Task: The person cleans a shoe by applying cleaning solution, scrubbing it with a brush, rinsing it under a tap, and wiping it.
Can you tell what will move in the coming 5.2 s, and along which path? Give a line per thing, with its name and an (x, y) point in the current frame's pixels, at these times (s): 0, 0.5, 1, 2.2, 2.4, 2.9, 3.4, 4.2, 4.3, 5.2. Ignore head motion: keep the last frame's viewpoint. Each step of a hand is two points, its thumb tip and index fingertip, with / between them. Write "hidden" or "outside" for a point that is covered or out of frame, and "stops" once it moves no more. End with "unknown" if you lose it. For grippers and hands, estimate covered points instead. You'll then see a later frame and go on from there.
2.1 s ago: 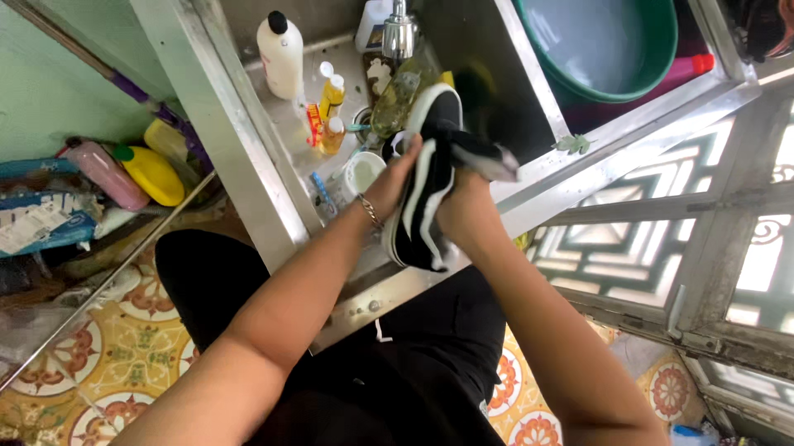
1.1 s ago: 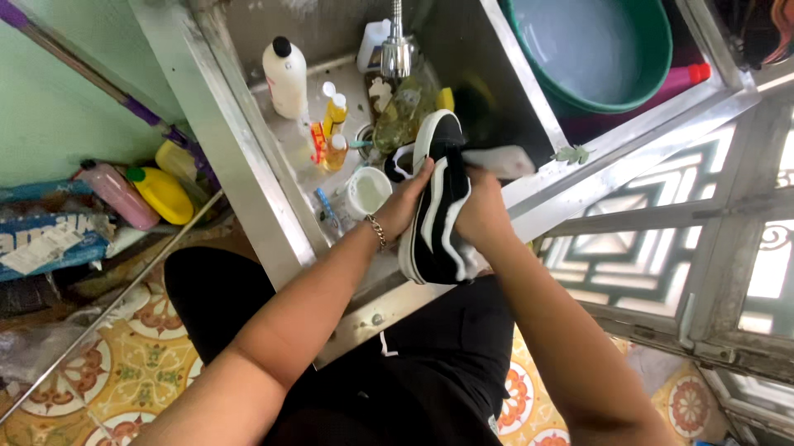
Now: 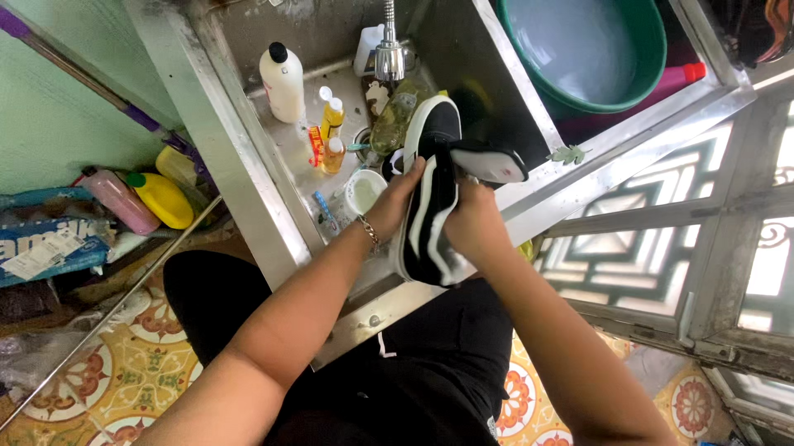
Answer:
black sneaker with white stripe: (434, 192) (416, 170) (428, 174) (400, 147) (374, 135) (355, 117) (336, 107) (307, 104) (312, 105) (370, 164)
black scrubbing brush: hidden hidden hidden (426, 230) (516, 210) (427, 147) (419, 150) hidden hidden hidden
left hand: (430, 159)/(441, 154) (403, 138)/(416, 138) (411, 155)/(425, 148) (359, 118)/(389, 110) (331, 114)/(359, 103) (305, 90)/(327, 84) (279, 97)/(325, 82) (265, 85)/(283, 68) (271, 83)/(289, 63) (340, 135)/(350, 149)
right hand: (435, 229)/(429, 220) (433, 232)/(432, 247) (449, 213)/(449, 218) (463, 261)/(445, 254) (534, 236)/(529, 203) (446, 165)/(441, 144) outside (360, 183)/(353, 159) (354, 194)/(348, 175) (381, 139)/(371, 146)

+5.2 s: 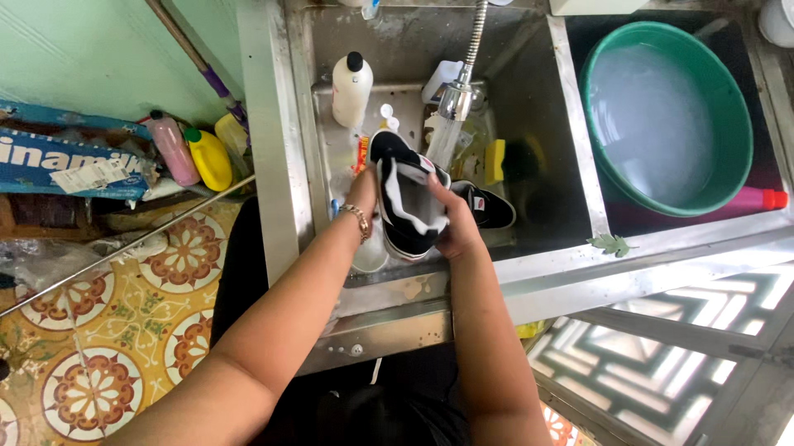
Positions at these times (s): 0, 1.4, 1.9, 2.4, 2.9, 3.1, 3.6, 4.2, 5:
black sneaker with white stripe: (407, 196) (429, 198) (423, 211) (425, 204) (434, 199) (439, 195) (435, 205) (436, 189) (438, 188)
left hand: (387, 159)/(393, 174) (453, 142)/(441, 128) (453, 137)/(453, 145) (446, 133)/(453, 137) (456, 138)/(458, 138) (469, 127)/(466, 127) (463, 137)/(457, 135) (457, 114)/(455, 116) (462, 111)/(464, 115)
right hand: (425, 176)/(413, 178) (442, 187)/(458, 160) (424, 200)/(440, 179) (442, 106)/(489, 88) (484, 124)/(497, 104) (456, 194)/(482, 173) (438, 199)/(446, 186) (450, 199)/(451, 186) (447, 187)/(450, 186)

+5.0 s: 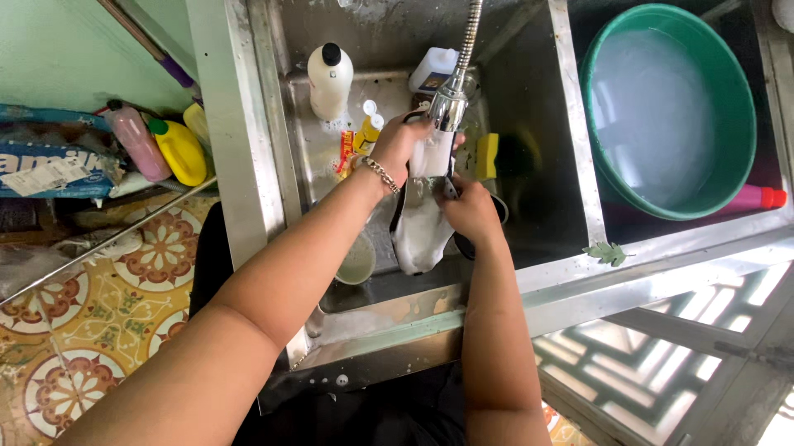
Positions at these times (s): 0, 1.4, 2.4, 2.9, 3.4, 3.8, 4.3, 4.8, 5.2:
black sneaker with white stripe: (424, 198) (416, 210) (432, 206) (431, 204) (425, 190) (425, 184) (418, 172) (469, 171) (475, 167)
left hand: (450, 117)/(452, 119) (462, 132)/(451, 144) (474, 156)/(448, 147) (479, 155)/(461, 150) (447, 139)/(446, 104) (432, 114)/(427, 93) (420, 94)/(403, 67) (446, 138)/(421, 130) (461, 225)/(456, 209)
right hand: (434, 196)/(438, 193) (438, 208)/(437, 207) (451, 212)/(448, 200) (459, 213)/(449, 196) (446, 190)/(447, 175) (443, 166)/(434, 172) (437, 149)/(429, 153) (487, 152)/(500, 152) (494, 141)/(503, 154)

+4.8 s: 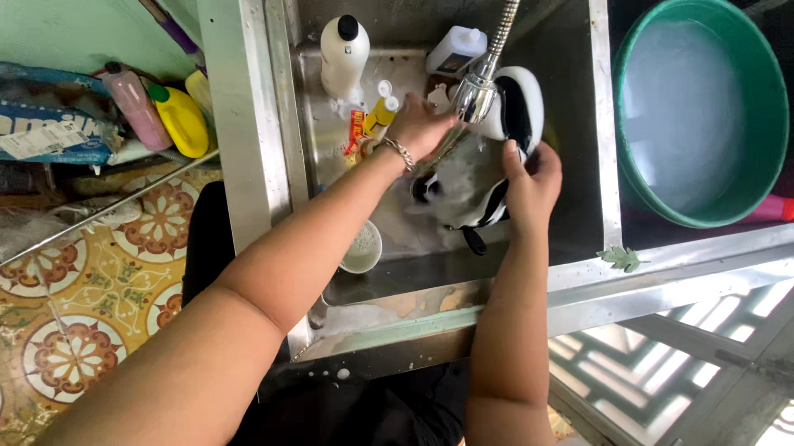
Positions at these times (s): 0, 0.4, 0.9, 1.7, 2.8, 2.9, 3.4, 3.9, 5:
black sneaker with white stripe: (486, 161) (492, 158) (447, 158) (480, 143) (478, 152) (476, 155) (475, 151) (484, 150) (348, 265)
left hand: (465, 125)/(438, 113) (473, 218)/(468, 200) (481, 162)/(471, 137) (480, 126)/(452, 147) (505, 169)/(473, 159) (507, 167)/(460, 162) (505, 157)/(464, 155) (518, 174)/(452, 166) (372, 193)/(345, 169)
right hand: (508, 142)/(521, 143) (516, 131)/(523, 146) (489, 123)/(453, 131) (484, 122)/(481, 121) (507, 127)/(471, 135) (506, 123)/(468, 132) (501, 127)/(472, 132) (511, 131)/(476, 132) (411, 276)/(392, 238)

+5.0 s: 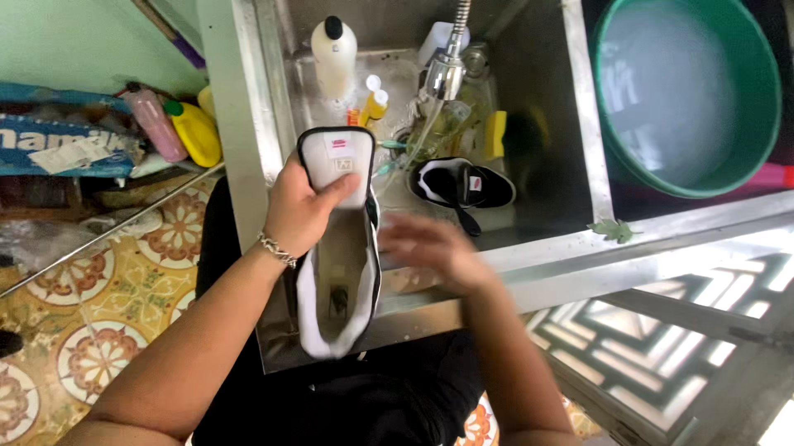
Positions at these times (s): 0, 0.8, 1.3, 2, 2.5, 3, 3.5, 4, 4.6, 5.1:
black sneaker with white stripe: (337, 242) (329, 287) (329, 318) (336, 320) (340, 321) (335, 320) (337, 334) (334, 327) stops
yellow and green sponge: (495, 134) (500, 136) (464, 162) (369, 231) (326, 253) (378, 195) (338, 256) (367, 241) (359, 240) (362, 233)
left hand: (355, 172)/(331, 154) (349, 226)/(326, 197) (349, 256)/(320, 220) (365, 249)/(343, 216) (356, 250)/(346, 239) (356, 247)/(335, 249) (351, 255)/(345, 229) (358, 251)/(343, 234) (362, 243)/(342, 249) (356, 242)/(339, 245)
right hand: (398, 250)/(382, 219) (515, 149)/(530, 127) (369, 229)/(365, 204) (382, 216)/(389, 199) (330, 209)/(348, 224) (392, 158)/(400, 179) (324, 263)/(346, 250) (369, 242)/(368, 243) (363, 242)/(356, 228) (358, 226)/(357, 218)

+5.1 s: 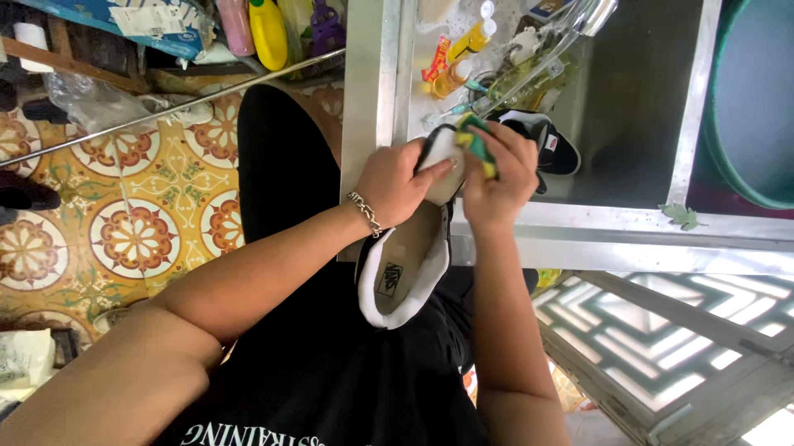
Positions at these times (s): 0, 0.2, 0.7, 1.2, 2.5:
black sneaker with white stripe: (409, 233) (408, 234) (434, 202) (489, 145) (493, 131)
yellow and green sponge: (476, 146) (453, 158) (521, 172) hidden hidden
left hand: (450, 160)/(426, 162) (454, 166)/(432, 162) (492, 117)/(477, 107) (552, 73)/(553, 66) (565, 39)/(549, 60)
right hand: (471, 140)/(472, 132) (460, 164)/(452, 154) (489, 160)/(481, 140) (493, 136)/(501, 113) (508, 100)/(526, 83)

